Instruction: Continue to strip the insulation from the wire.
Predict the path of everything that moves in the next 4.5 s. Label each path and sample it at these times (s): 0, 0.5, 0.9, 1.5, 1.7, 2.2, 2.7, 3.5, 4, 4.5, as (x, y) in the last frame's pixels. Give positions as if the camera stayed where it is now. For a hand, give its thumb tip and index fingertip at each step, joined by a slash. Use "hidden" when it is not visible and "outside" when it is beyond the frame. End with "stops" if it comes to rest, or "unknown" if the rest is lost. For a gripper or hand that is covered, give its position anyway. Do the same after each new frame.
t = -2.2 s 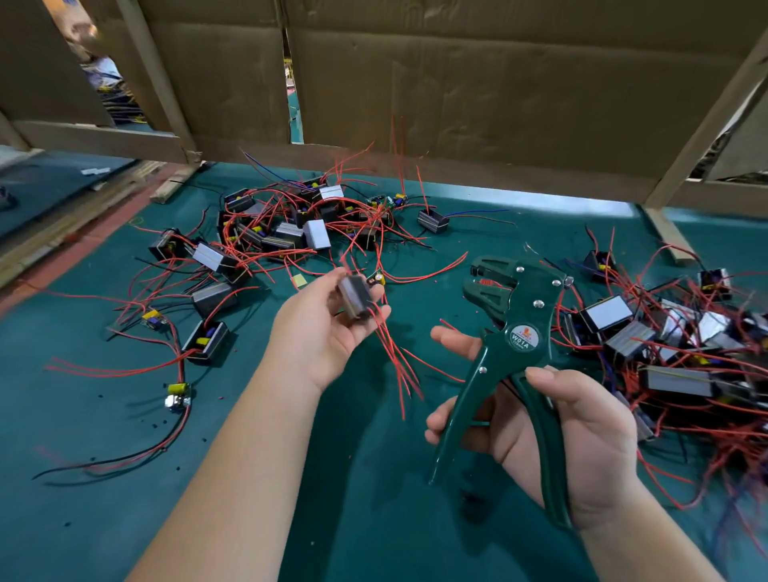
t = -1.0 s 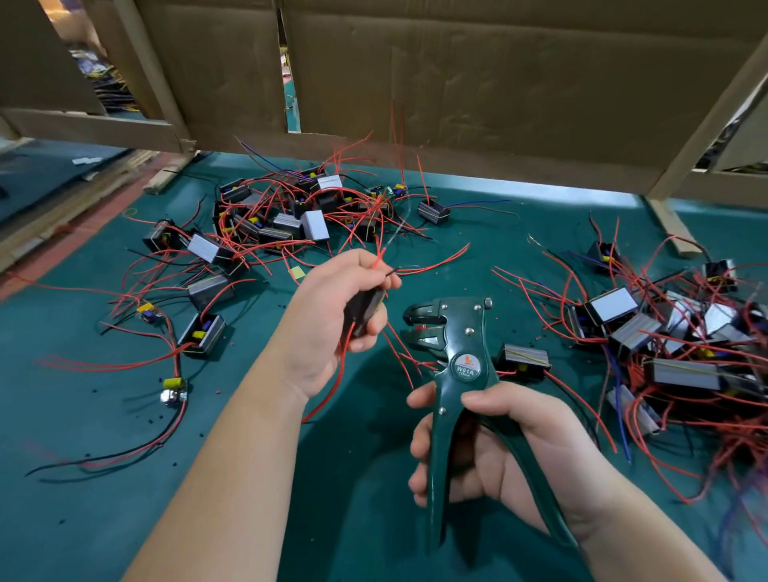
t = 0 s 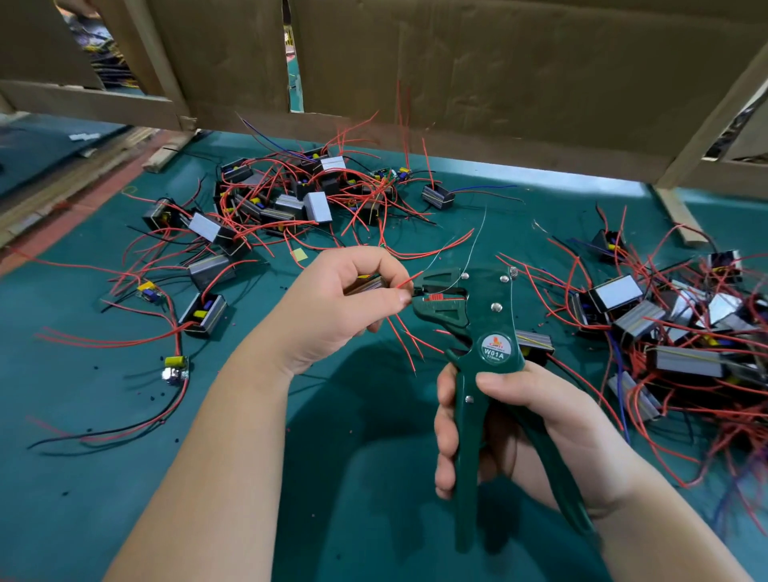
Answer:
green wire stripper: (492, 352) (491, 352) (518, 335) (500, 335) (504, 339) (499, 346) (493, 351) (590, 308) (536, 321) (517, 325)
gray driver module with red wires: (366, 286) (367, 292) (404, 301) (385, 301) (387, 310) (388, 312) (364, 287) (313, 272) (390, 314) (434, 332)
left hand: (407, 296)/(406, 302) (409, 301)/(405, 306) (415, 266)/(415, 285) (409, 278)/(416, 287) (411, 282)/(414, 296) (410, 292)/(410, 306) (404, 296)/(402, 307) (360, 276)/(346, 288) (400, 279)/(412, 284) (425, 257)/(429, 255)
right hand: (473, 386)/(435, 399) (459, 378)/(441, 400) (470, 345)/(468, 388) (503, 369)/(437, 369) (502, 370)/(437, 376) (493, 386)/(438, 390) (472, 390)/(438, 399) (573, 296)/(548, 349) (524, 366)/(458, 343) (502, 369)/(416, 325)

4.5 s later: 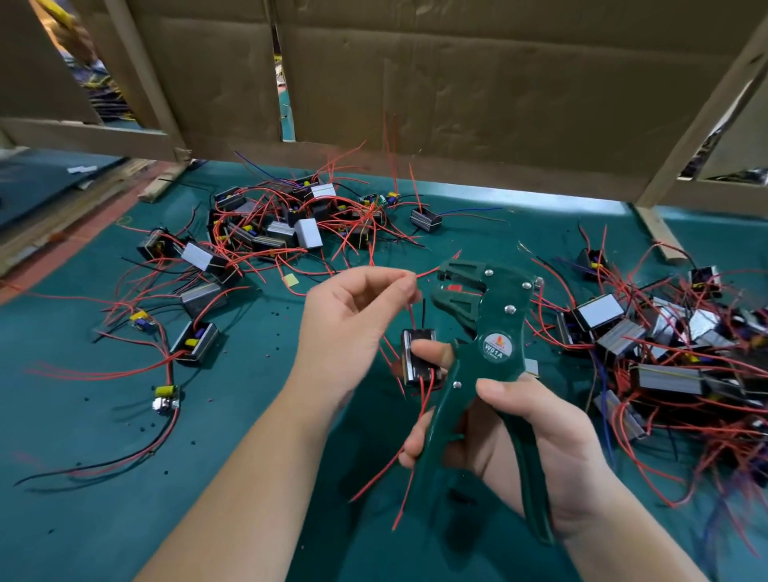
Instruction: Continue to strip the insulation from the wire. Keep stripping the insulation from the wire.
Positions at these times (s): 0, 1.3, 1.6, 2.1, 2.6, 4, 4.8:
green wire stripper: (494, 350) (601, 327) (596, 328) (587, 328) (542, 336) (491, 370) (493, 366)
gray driver module with red wires: (419, 356) (530, 306) stops
dark driver module with red wires: (221, 268) (254, 286) (263, 258) (281, 240) (347, 320) (359, 313) (360, 311)
left hand: (410, 282)/(413, 281) (268, 282)/(256, 271) (291, 259)/(247, 233) (282, 254)/(278, 216) (371, 257)/(385, 273) (409, 305)/(413, 316) (408, 302)/(413, 295)
right hand: (478, 395)/(400, 350) (554, 356)/(549, 307) (555, 359)/(545, 308) (554, 363)/(522, 304) (544, 382)/(457, 339) (489, 388)/(427, 415) (477, 374)/(436, 416)

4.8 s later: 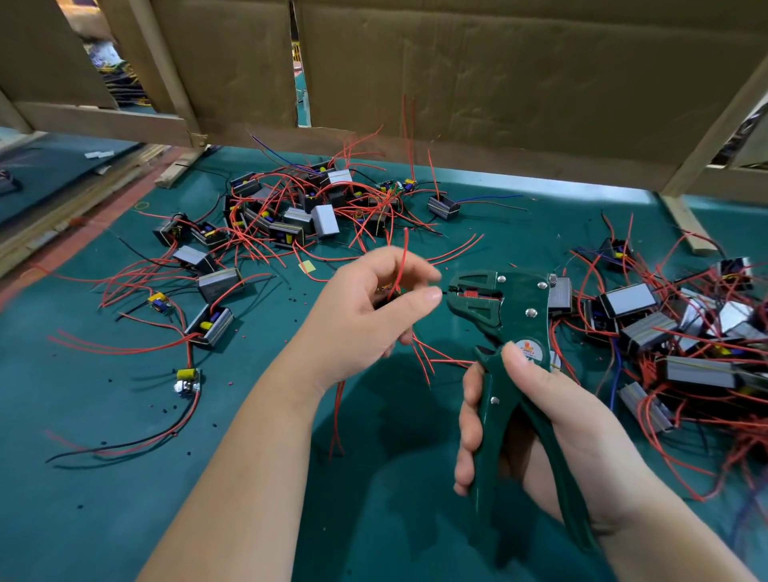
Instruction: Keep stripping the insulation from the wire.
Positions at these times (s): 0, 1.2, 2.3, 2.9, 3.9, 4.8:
green wire stripper: (521, 353) (521, 348) (513, 362) (532, 333) (528, 334) (535, 338)
dark driver module with red wires: (384, 295) (396, 348) (384, 346) (402, 338) (441, 305) hidden
ribbed gray driver module with red wires: (220, 284) (220, 284) (220, 284) (220, 284) (220, 284) (264, 272)
left hand: (430, 288)/(435, 281) (440, 299)/(427, 309) (424, 307)/(432, 318) (420, 288)/(429, 307) (434, 260)/(439, 270) (262, 281)/(249, 255)
right hand: (506, 360)/(459, 403) (529, 381)/(457, 386) (502, 367)/(453, 411) (530, 317)/(489, 384) (537, 379)/(445, 327) (516, 367)/(473, 351)

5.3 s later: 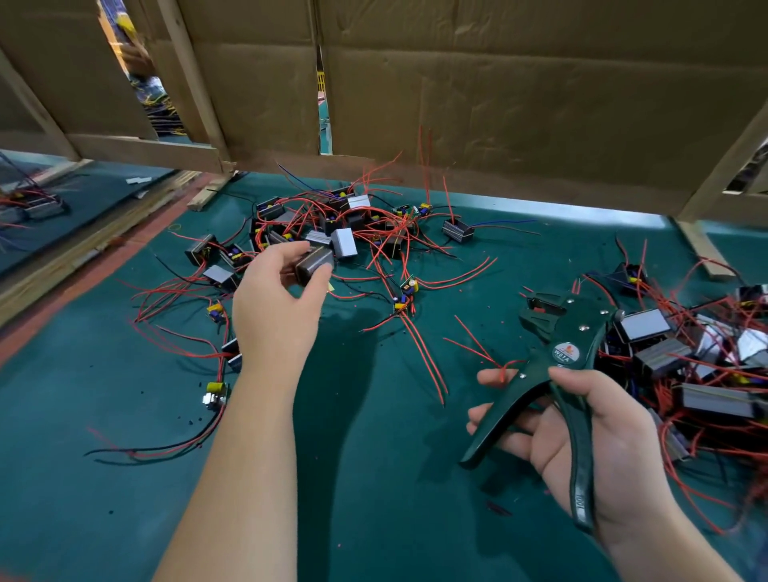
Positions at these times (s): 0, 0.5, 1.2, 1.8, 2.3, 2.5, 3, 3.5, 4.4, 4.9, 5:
green wire stripper: (563, 356) (570, 353) (633, 338) (585, 358) (566, 364) (547, 363) (535, 376) (531, 383) (566, 351) (522, 377) (522, 378)
ribbed gray driver module with red wires: (313, 264) (395, 319) (381, 351) (402, 364) (413, 381) (406, 374) (398, 379) (385, 379) (393, 376) (406, 376) (412, 378)
left hand: (327, 262)/(312, 245) (371, 280)/(397, 224) (405, 267)/(408, 285) (451, 293)/(453, 308) (460, 300)/(461, 318) (446, 289)/(447, 311) (455, 309)/(455, 319) (439, 321)/(443, 329) (428, 300)/(436, 309) (451, 308)/(456, 300) (451, 309)/(461, 301)
right hand: (546, 377)/(499, 378) (557, 389)/(508, 348) (621, 371)/(546, 323) (589, 394)/(484, 343) (528, 391)/(572, 415) (562, 416)/(464, 370) (517, 403)/(467, 405) (517, 392)/(469, 426) (572, 349)/(509, 383) (521, 402)/(453, 404) (521, 400)/(455, 408)

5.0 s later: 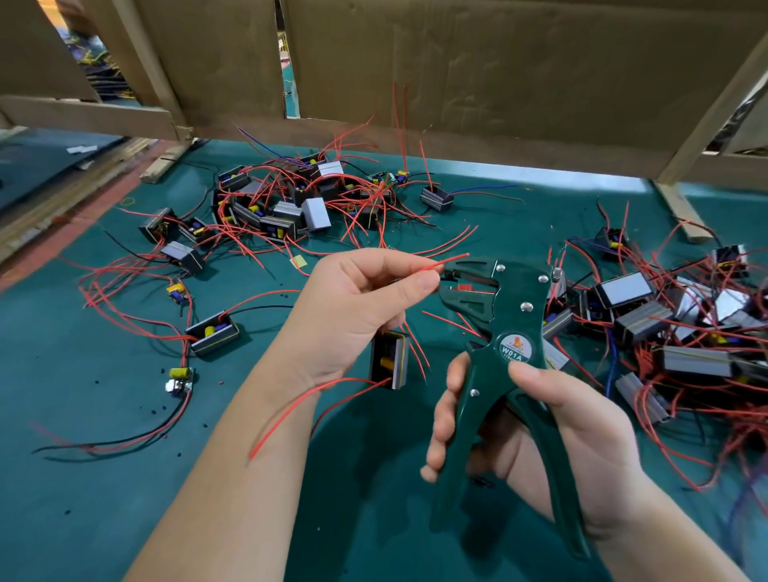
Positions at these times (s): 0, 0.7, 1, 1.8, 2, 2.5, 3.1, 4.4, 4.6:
green wire stripper: (511, 352) (516, 353) (536, 337) (572, 327) (615, 315) (600, 321) (573, 324) (555, 313) (551, 303)
ribbed gray driver module with red wires: (390, 359) (386, 359) (375, 365) (503, 301) (538, 321) hidden hidden hidden hidden
left hand: (433, 281)/(444, 271) (442, 300)/(437, 282) (418, 283)/(436, 299) (356, 234)/(369, 251) (281, 278)/(252, 256) (294, 256)/(297, 241) (304, 250)/(264, 219) (281, 272)/(306, 253) (352, 317)/(336, 304)
right hand: (511, 377)/(440, 387) (516, 352)/(456, 406) (480, 360)/(487, 390) (502, 363)/(476, 309) (551, 342)/(539, 292) (547, 349)/(511, 311) (535, 353)/(488, 323) (563, 349)/(492, 318) (566, 327)/(481, 293)

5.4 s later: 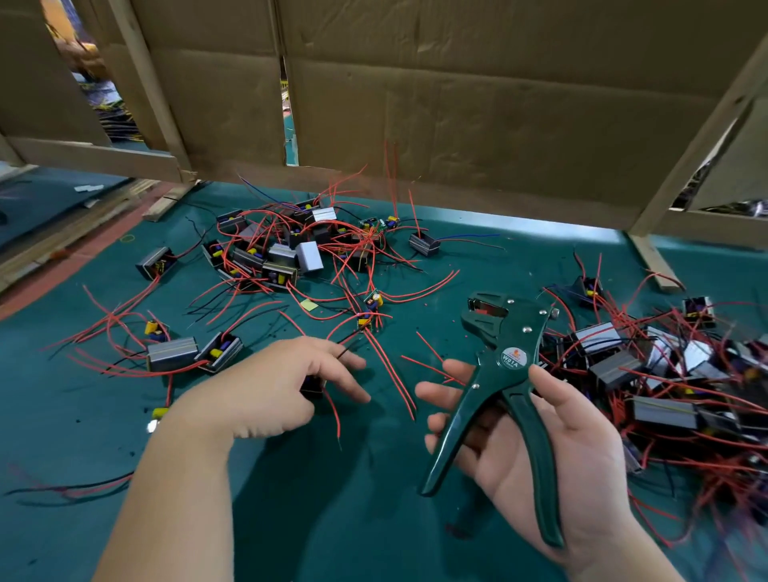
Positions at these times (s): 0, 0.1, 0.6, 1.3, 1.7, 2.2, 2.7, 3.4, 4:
green wire stripper: (511, 361) (509, 361) (507, 362) (495, 368) (480, 380) (476, 391) (479, 388) (479, 393) (494, 373)
black driver module with yellow part: (312, 385) (315, 381) (324, 358) (337, 322) (354, 333) (358, 367) (358, 336) (364, 339) hidden
left hand: (304, 403)/(377, 402) (336, 404)/(372, 394) (349, 296)/(376, 308) (373, 305)/(390, 304) (389, 319)/(413, 284) (394, 321)/(403, 321) (405, 318)/(408, 320) (402, 322)/(406, 323) (379, 308)/(383, 288)
right hand: (527, 366)/(434, 368) (526, 368)/(435, 369) (531, 386)/(430, 371) (523, 410)/(417, 380) (491, 418)/(398, 394) (479, 422)/(401, 423) (472, 409)/(417, 433) (478, 408)/(418, 443) (478, 366)/(447, 436)

